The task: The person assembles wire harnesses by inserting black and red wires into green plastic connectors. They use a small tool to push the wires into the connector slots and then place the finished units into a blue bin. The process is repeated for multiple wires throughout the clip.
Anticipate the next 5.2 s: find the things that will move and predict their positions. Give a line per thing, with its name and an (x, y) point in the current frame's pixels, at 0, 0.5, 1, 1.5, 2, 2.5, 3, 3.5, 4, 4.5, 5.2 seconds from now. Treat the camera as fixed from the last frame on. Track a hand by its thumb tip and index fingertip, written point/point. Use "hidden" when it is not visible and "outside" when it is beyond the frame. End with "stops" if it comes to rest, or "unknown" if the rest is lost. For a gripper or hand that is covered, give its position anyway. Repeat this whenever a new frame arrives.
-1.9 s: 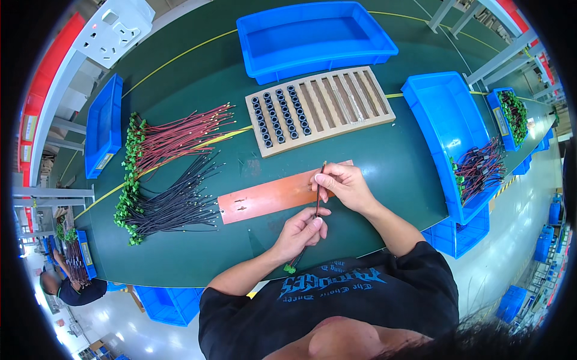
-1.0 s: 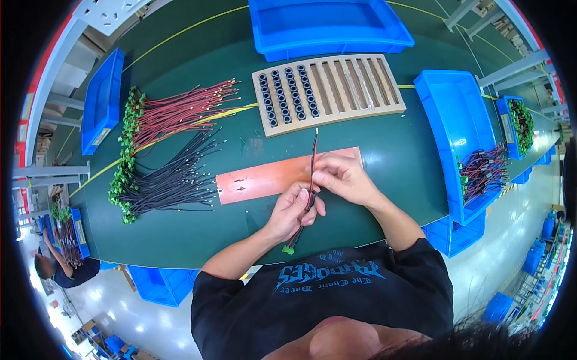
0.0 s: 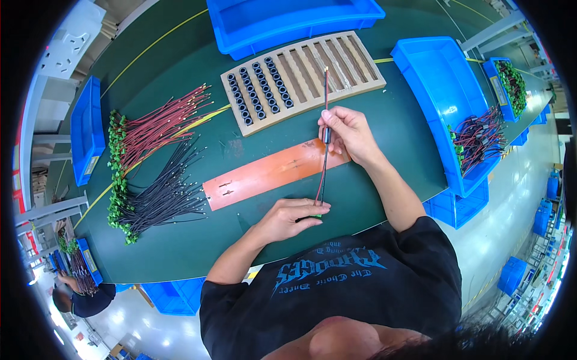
red and black wire harness with ferrite core: (325, 139) (326, 139) (328, 137) (326, 142) (324, 146) (308, 170) (300, 188) (302, 191) (300, 191) (303, 194) (292, 188)
left hand: (319, 222)/(327, 209) (321, 225)/(331, 214) (322, 224)/(330, 211) (324, 228)/(333, 217) (326, 231)/(332, 220) (300, 194)/(300, 184) (301, 187)/(311, 193) (310, 198)/(315, 189) (309, 200)/(310, 184) (312, 204)/(313, 191) (298, 181)/(306, 185)
right hand: (326, 112)/(322, 126) (326, 112)/(321, 126) (328, 109)/(322, 123) (323, 115)/(318, 128) (320, 122)/(316, 133) (305, 149)/(303, 157) (294, 177)/(296, 177) (296, 167)/(296, 173) (297, 163)/(294, 163) (307, 154)/(297, 157) (309, 141)/(304, 158)

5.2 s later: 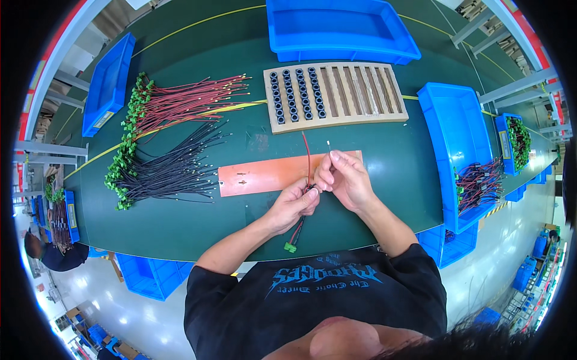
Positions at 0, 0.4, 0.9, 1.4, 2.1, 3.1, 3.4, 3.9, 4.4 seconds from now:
red and black wire harness with ferrite core: (308, 192) (319, 203) (331, 192) (501, 189) hidden hidden hidden hidden hidden
black wire with green connector: hidden hidden hidden hidden hidden (162, 192) (166, 195) (90, 207) (88, 180)
left hand: (314, 187)/(319, 193) (325, 206)/(326, 212) (321, 211)/(330, 203) (317, 208)/(323, 194) (327, 212)/(329, 207) (158, 200)/(160, 190) (157, 199)/(157, 192) (64, 202)/(63, 196) (74, 167)/(72, 151)
right hand: (336, 152)/(327, 166) (338, 146)/(336, 164) (338, 171)/(333, 178) (510, 179)/(504, 179) (322, 116)/(328, 112) (326, 112)/(332, 108) stops

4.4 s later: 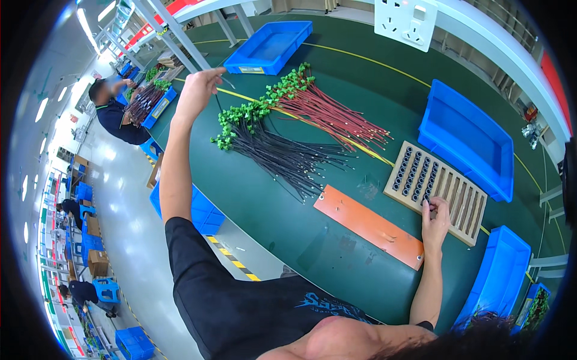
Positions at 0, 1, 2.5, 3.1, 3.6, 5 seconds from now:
black wire with green connector: (217, 101) (302, 107) (375, 227) (378, 227) (380, 228) (388, 232)
red wire with green connector: hidden (330, 103) (378, 225) (381, 226) (383, 227) (391, 231)
dark cylindrical ferrite core: (427, 203) (432, 201) (423, 240) (422, 240) (426, 227) (396, 230)
left hand: (215, 80)/(222, 68) (320, 91)/(320, 88) (367, 226)/(364, 230) (372, 228)/(368, 231) (374, 230)/(369, 232) (360, 232)/(354, 236)
right hand: (426, 202)/(431, 202) (430, 202)/(436, 201) (423, 241)/(421, 230) (422, 242)/(420, 231) (436, 229)/(428, 219) (409, 228)/(402, 223)

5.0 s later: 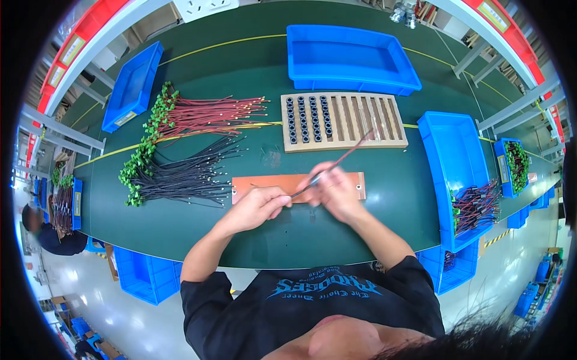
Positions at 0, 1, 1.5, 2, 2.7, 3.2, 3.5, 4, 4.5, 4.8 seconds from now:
black wire with green connector: (311, 184) (307, 186) (308, 182) (306, 180) (303, 183) (298, 182) (296, 171) (261, 171) (275, 179) (299, 174)
red wire with green connector: (313, 182) (313, 191) (314, 190) (318, 182) (317, 180) (325, 175) (294, 167) (259, 169) (272, 181) (298, 171)
dark cylindrical ferrite core: (316, 179) (285, 190) (286, 187) (287, 186) (286, 187) (286, 186) (284, 189) (281, 182) (287, 193) (317, 178)
left hand: (285, 201)/(284, 208) (239, 195)/(245, 184) (245, 191)/(244, 171) (246, 192)/(245, 178) (248, 198)/(249, 190) (250, 198)/(251, 183) (277, 208)/(292, 194) (215, 157)/(215, 138) (285, 167)/(286, 158) (290, 168)/(293, 162)
right hand: (328, 169)/(319, 169) (283, 191)/(276, 188) (286, 187)/(278, 187) (285, 184)/(278, 186) (284, 186)/(276, 187) (281, 186)/(276, 186) (279, 190)/(277, 187) (279, 186)/(278, 181) (288, 197)/(284, 186) (313, 183)/(313, 173)

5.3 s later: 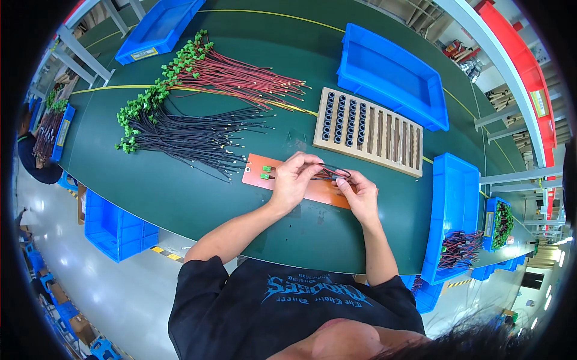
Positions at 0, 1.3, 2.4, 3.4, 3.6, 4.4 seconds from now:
black wire with green connector: (326, 172) (323, 181) (324, 184) (321, 182) (323, 184) (331, 192)
red wire with green connector: (325, 174) (322, 178) (323, 181) (321, 180) (323, 182) (332, 190)
dark cylindrical ferrite core: (341, 179) (340, 180) (337, 182) (332, 182) stops
left hand: (315, 165)/(317, 161) (316, 184)/(319, 179) (320, 184)/(321, 183) (323, 184)/(318, 182) (324, 189)/(318, 187) (319, 192)/(321, 192)

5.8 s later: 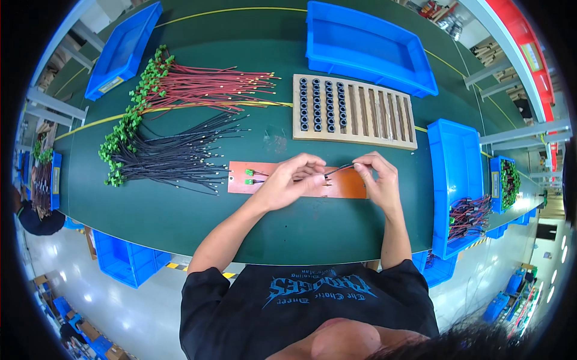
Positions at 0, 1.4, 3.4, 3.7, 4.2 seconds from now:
black wire with green connector: (317, 176) (318, 177) (308, 184) stops
red wire with green connector: (317, 174) (319, 174) (309, 180) stops
left hand: (322, 179)/(323, 169) (322, 172)/(321, 175) (303, 190)/(308, 184) (308, 189)/(308, 185) (310, 187)/(311, 174)
right hand: (358, 165)/(358, 164) (339, 166)/(331, 169) (333, 180)/(339, 181) (336, 180)/(341, 180) (343, 178)/(347, 177)

